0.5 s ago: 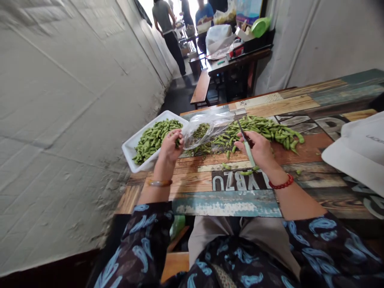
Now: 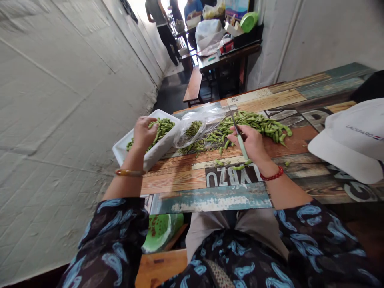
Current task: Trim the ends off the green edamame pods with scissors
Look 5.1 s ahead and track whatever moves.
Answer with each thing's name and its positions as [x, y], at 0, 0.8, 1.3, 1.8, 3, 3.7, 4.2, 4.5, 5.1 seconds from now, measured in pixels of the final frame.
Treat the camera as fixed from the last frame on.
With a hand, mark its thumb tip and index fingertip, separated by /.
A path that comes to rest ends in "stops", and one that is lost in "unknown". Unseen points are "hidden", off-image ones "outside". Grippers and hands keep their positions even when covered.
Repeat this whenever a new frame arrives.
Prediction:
scissors with pale green handles: [239, 136] [241, 131] [244, 129] [227, 137] [228, 143] [225, 149] [226, 149] [228, 148] [228, 145]
left hand: [157, 124]/[157, 121] [220, 147]/[222, 146] [211, 143]/[211, 138] [208, 141]/[213, 138] [214, 142]/[212, 144] [219, 146]/[221, 146] [218, 147]/[220, 147] [216, 145]/[215, 146] [211, 142]/[208, 144]
right hand: [227, 136]/[230, 130] [230, 131]/[232, 128] [231, 133]/[233, 126] [222, 143]/[221, 132] [225, 152]/[222, 136] [222, 159]/[219, 143] [222, 157]/[220, 147] [224, 155]/[222, 144] [223, 157]/[223, 142]

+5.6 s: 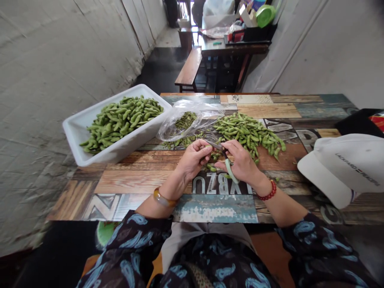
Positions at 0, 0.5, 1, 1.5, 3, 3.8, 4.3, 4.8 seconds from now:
scissors with pale green handles: [224, 154] [223, 154] [228, 150] [231, 151] [230, 148] [225, 154] [229, 152] [225, 152]
green edamame pod: [209, 150] [205, 147] [200, 146] [202, 147] hidden hidden hidden hidden
green edamame pod: hidden hidden hidden [215, 157] [216, 152] [206, 149] [203, 145] [200, 144]
left hand: [215, 147]/[209, 148] [212, 145]/[205, 145] [204, 137]/[199, 142] [205, 155]/[208, 139] [217, 146]/[213, 150] [219, 150]/[218, 150] [211, 144]/[206, 144] [211, 145]/[205, 143]
right hand: [215, 165]/[217, 147] [216, 163]/[218, 151] [220, 159]/[222, 146] [222, 157]/[224, 144] [219, 156]/[221, 147] [215, 167]/[218, 151] [218, 159]/[221, 149] [216, 165]/[220, 148]

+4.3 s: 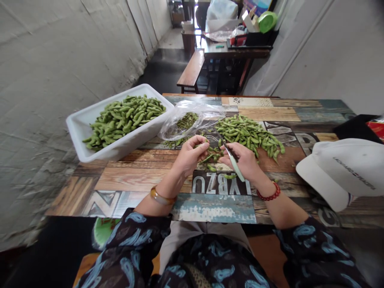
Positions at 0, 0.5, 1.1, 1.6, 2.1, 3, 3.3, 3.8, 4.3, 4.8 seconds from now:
green edamame pod: [204, 146] [202, 145] [203, 145] [193, 146] hidden hidden hidden hidden hidden hidden
green edamame pod: hidden hidden hidden [207, 158] [208, 157] [205, 150] [205, 149] [202, 144] [202, 144] [204, 147]
left hand: [212, 144]/[207, 145] [212, 146]/[206, 144] [213, 147]/[207, 146] [200, 137]/[198, 139] [206, 155]/[206, 154] [219, 151]/[218, 150] [219, 152]/[218, 151] [211, 145]/[208, 144] [212, 145]/[205, 145] [215, 148]/[208, 147]
right hand: [219, 159]/[222, 150] [216, 166]/[220, 149] [217, 164]/[221, 151] [224, 156]/[227, 145] [221, 158]/[224, 146] [216, 167]/[218, 148] [216, 166]/[218, 150] [219, 160]/[223, 148] [216, 166]/[219, 148] [215, 167]/[219, 148]

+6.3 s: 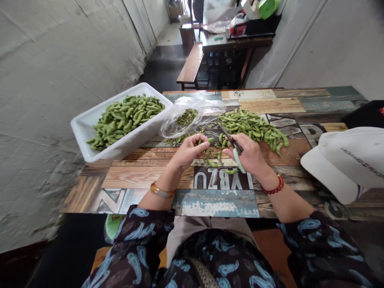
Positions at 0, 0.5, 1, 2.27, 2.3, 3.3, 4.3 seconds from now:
scissors with pale green handles: [233, 145] [226, 148] [223, 150] [225, 148] [225, 148] [238, 143] [238, 142]
green edamame pod: [208, 141] [205, 142] [203, 144] [200, 138] [201, 138] [194, 140] hidden
green edamame pod: [212, 164] [212, 164] [212, 164] [212, 164] [212, 164] [212, 164] [203, 143]
left hand: [212, 144]/[207, 145] [211, 141]/[208, 142] [216, 145]/[214, 145] [207, 139]/[200, 139] [207, 139]/[201, 139] [197, 133]/[195, 137] [214, 145]/[211, 147]
right hand: [222, 152]/[226, 139] [218, 160]/[220, 143] [216, 162]/[218, 145] [215, 160]/[219, 144] [215, 160]/[219, 144] [227, 145]/[229, 137] [228, 145]/[229, 136]

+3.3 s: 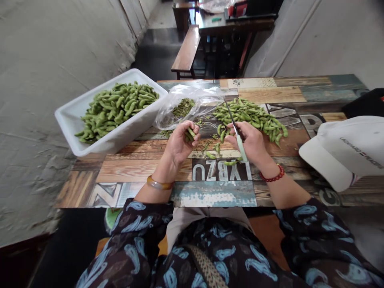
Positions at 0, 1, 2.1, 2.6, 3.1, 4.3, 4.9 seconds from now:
scissors with pale green handles: [237, 134] [237, 133] [221, 142] [221, 143] [229, 139] [223, 141] [247, 129]
green edamame pod: [211, 156] [200, 135] [199, 138] [200, 138] [198, 135] [199, 135] [193, 137]
left hand: [194, 125]/[192, 129] [212, 137]/[209, 139] [216, 140]/[214, 140] [216, 141]/[214, 141] [211, 135]/[210, 134] [212, 135]/[208, 138] [200, 125]/[196, 131]
right hand: [225, 137]/[227, 129] [226, 137]/[228, 128] [216, 156]/[215, 138] [215, 155]/[215, 141] [218, 147]/[221, 134] [215, 152]/[217, 139] [235, 128]/[236, 120]

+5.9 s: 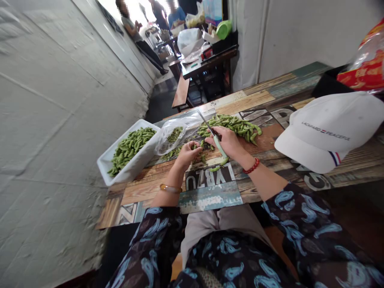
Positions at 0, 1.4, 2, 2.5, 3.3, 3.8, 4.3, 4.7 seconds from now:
scissors with pale green handles: [215, 136] [202, 152] [206, 152] [204, 149] [202, 150] [201, 150] [209, 144] [216, 138]
green edamame pod: [200, 146] [182, 152] [181, 152] [175, 149] [177, 150] [177, 150] [179, 145] [176, 154]
left hand: [205, 148]/[200, 148] [194, 151]/[195, 150] [193, 151]/[192, 151] [183, 147]/[183, 148] [186, 148]/[186, 150] [187, 148]/[186, 150] [180, 146]/[180, 148] [181, 145]/[179, 147]
right hand: [204, 139]/[207, 134] [199, 166]/[197, 150] [201, 160]/[200, 151] [199, 161]/[199, 147] [198, 160]/[198, 149] [197, 162]/[197, 149] [202, 150]/[203, 141] [207, 141]/[208, 133]

